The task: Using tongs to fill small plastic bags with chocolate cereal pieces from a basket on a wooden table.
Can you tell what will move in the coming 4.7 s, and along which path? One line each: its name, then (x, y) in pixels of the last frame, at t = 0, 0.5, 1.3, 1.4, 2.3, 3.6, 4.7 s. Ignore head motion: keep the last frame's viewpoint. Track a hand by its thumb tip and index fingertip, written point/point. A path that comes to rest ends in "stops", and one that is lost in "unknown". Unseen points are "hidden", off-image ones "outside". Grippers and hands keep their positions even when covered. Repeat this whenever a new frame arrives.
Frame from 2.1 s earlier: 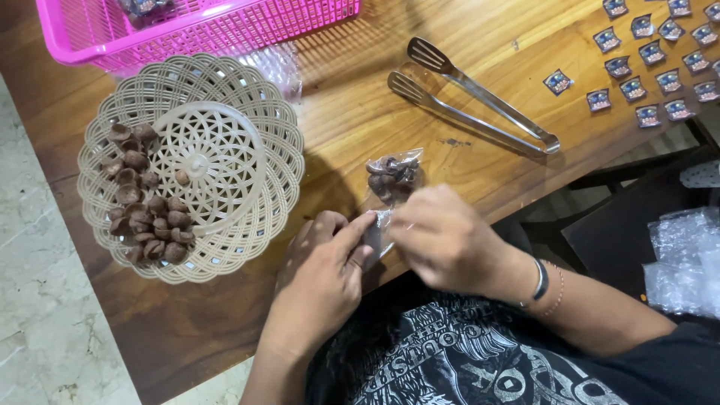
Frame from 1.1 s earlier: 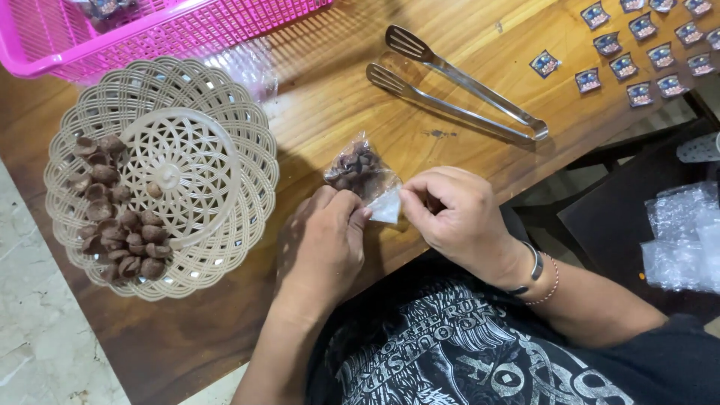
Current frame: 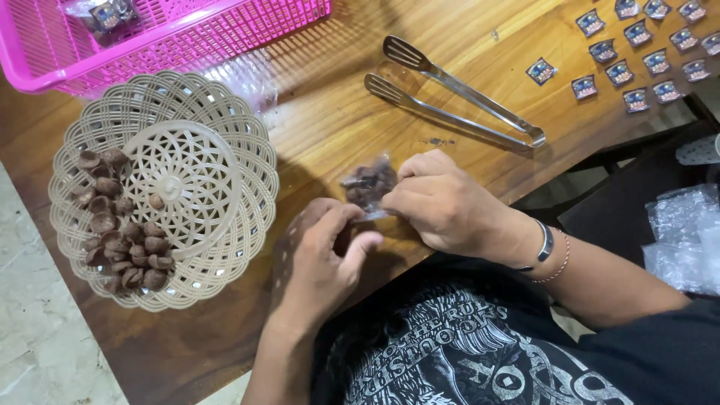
small clear bag of chocolate cereal: (369, 187) (370, 205) (354, 207) (347, 211) (362, 208) (372, 204) (388, 205)
small dark label sticker: (541, 71) (541, 71) (541, 71) (541, 71) (533, 76) (384, 214) hidden
left hand: (382, 234)/(361, 222) (368, 221)/(360, 224) (378, 223)/(369, 206) (371, 222)/(364, 207) (370, 222)/(366, 209) (373, 225)/(369, 218) (370, 236)/(379, 197)
right hand: (391, 202)/(387, 213) (370, 216)/(354, 180) (409, 208)/(405, 204) (472, 150)/(469, 130) (552, 68)/(558, 77) (378, 223)/(381, 207) (389, 221)/(370, 191)

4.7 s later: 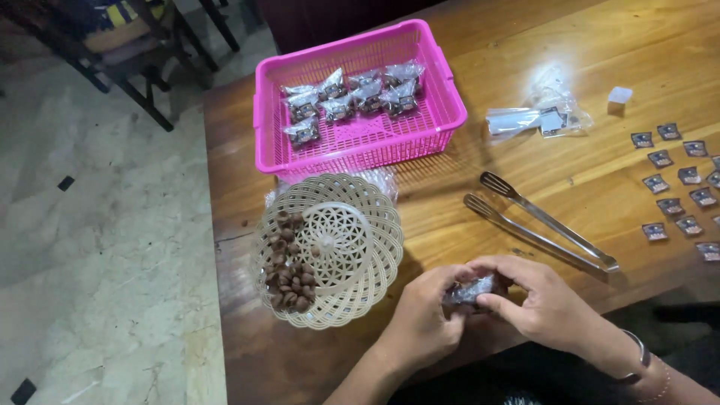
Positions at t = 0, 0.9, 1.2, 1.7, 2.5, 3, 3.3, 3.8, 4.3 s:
small clear bag of chocolate cereal: (472, 292) (331, 127) stops
small clear plastic bag: hidden hidden hidden hidden (477, 220) (498, 327) (458, 304) (446, 303) (463, 300)
left hand: (464, 307)/(477, 277) (474, 301)/(470, 304) (476, 306)/(472, 308) (481, 315)/(479, 316) (466, 289)/(434, 237) (470, 344)/(464, 346) (446, 347)/(449, 350) (450, 358)/(456, 355) (436, 344)/(436, 341)
right hand: (480, 299)/(467, 273) (316, 97)/(315, 76) (392, 172)/(376, 173) (371, 206)/(379, 208) (522, 224)/(514, 227) (521, 305)/(518, 311) (501, 291)/(522, 262) (465, 356)/(469, 348) (468, 347)/(473, 357)

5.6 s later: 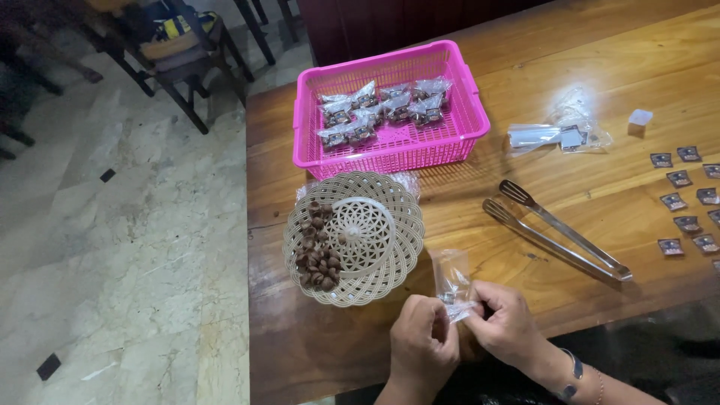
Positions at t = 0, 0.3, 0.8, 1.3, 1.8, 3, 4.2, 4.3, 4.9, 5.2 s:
small clear plastic bag: (452, 286) (452, 280) (468, 319) (455, 402) (437, 377) (367, 329) (363, 332) (364, 329) stops
metal slotted tongs: (557, 235) (557, 235) (557, 235) (557, 235) (557, 235) (513, 211) (387, 211) (386, 222) (391, 228) (413, 276)
left hand: (439, 320)/(439, 326) (435, 315)/(439, 317) (444, 332)/(446, 332) (449, 380)/(446, 380) (423, 368)/(420, 357) (384, 344)/(379, 316) (378, 345)/(373, 317) (379, 342)/(373, 314) (375, 337)/(368, 311) (376, 336)/(369, 314)
right hand: (465, 309)/(488, 319) (482, 303)/(484, 301) (484, 369)/(465, 356) (471, 374)/(477, 377) (447, 365)/(444, 361) (525, 231)/(517, 203) (402, 231)/(382, 194) (404, 241)/(384, 205) (417, 240)/(390, 213) (436, 285)/(404, 260)

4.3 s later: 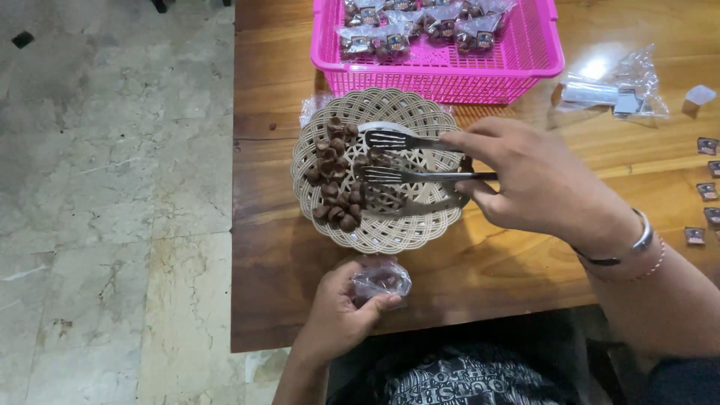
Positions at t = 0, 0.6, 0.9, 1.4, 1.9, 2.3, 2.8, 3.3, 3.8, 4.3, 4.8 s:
metal slotted tongs: (441, 160) (451, 169) (477, 234) (484, 182) (464, 165) (462, 249) (455, 160) (462, 236) (427, 198) (425, 193) (457, 239)
right hand: (458, 187)/(438, 138) (479, 190)/(453, 149) (503, 248)/(468, 213) (504, 214)/(482, 153) (494, 182)/(470, 148) (489, 259)/(454, 226) (471, 186)/(454, 134) (491, 246)/(458, 215) (445, 223)/(422, 168) (450, 206)/(429, 173) (486, 258)/(453, 215)

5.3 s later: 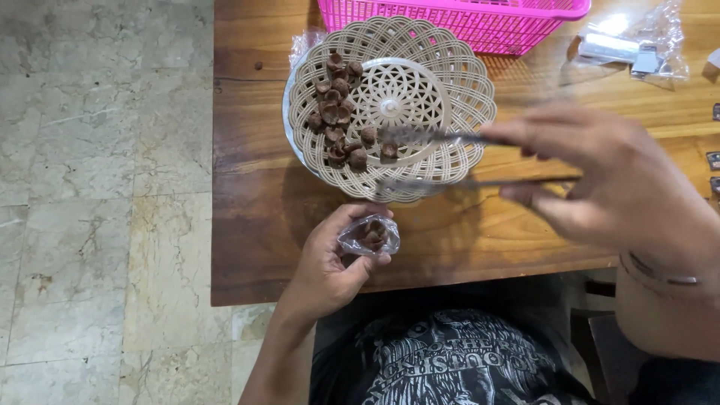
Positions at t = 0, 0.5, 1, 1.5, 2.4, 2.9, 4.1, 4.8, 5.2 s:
small clear plastic bag: (369, 235) (369, 232) (369, 235) (376, 243) (375, 238) (373, 235) (369, 236) (372, 244) (396, 260)
metal slotted tongs: (478, 161) (466, 137) (461, 212) (450, 231) (445, 146) (460, 220) (469, 179) (464, 71) (412, 65)
left hand: (390, 254)/(388, 215) (388, 252)/(379, 208) (390, 254)/(382, 210) (390, 255)/(394, 219) (387, 260)/(387, 217) (392, 258)/(384, 211) (391, 257)/(386, 215) (398, 263)/(388, 220) (408, 271)/(386, 248)
right hand: (504, 198)/(478, 133) (495, 153)/(467, 120) (499, 227)/(468, 185) (499, 238)/(468, 211) (468, 168)/(444, 126) (491, 241)/(458, 191) (493, 199)/(463, 157) (470, 103)/(468, 45) (408, 119)/(414, 36)

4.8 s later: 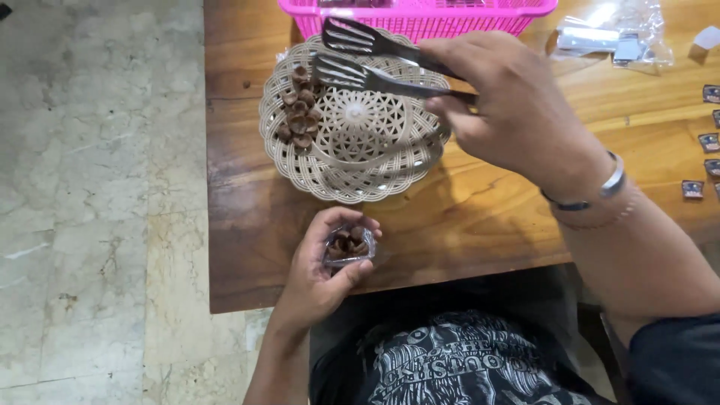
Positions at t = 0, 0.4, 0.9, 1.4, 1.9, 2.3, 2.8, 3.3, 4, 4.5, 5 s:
small clear plastic bag: (349, 245) (365, 259) (517, 165) (622, 43) (550, 28) (513, 17) (541, 20) (536, 17) (516, 17) outside outside
metal slotted tongs: (416, 74) (370, 73) (390, 42) stops
left hand: (375, 262)/(363, 221) (377, 268)/(355, 247) (504, 156)/(484, 130) outside/(529, 40) outside/(542, 0) (528, 84)/(532, 19) (505, 58)/outside (524, 61)/outside (499, 78)/outside (505, 53)/outside outside
right hand: (430, 104)/(419, 50) (377, 124)/(372, 45) (569, 121)/(532, 140) outside/(616, 15) (593, 14)/(565, 70) outside (555, 40)/(540, 5) (577, 13)/(554, 12) (556, 12)/outside (513, 39)/outside (537, 7)/outside

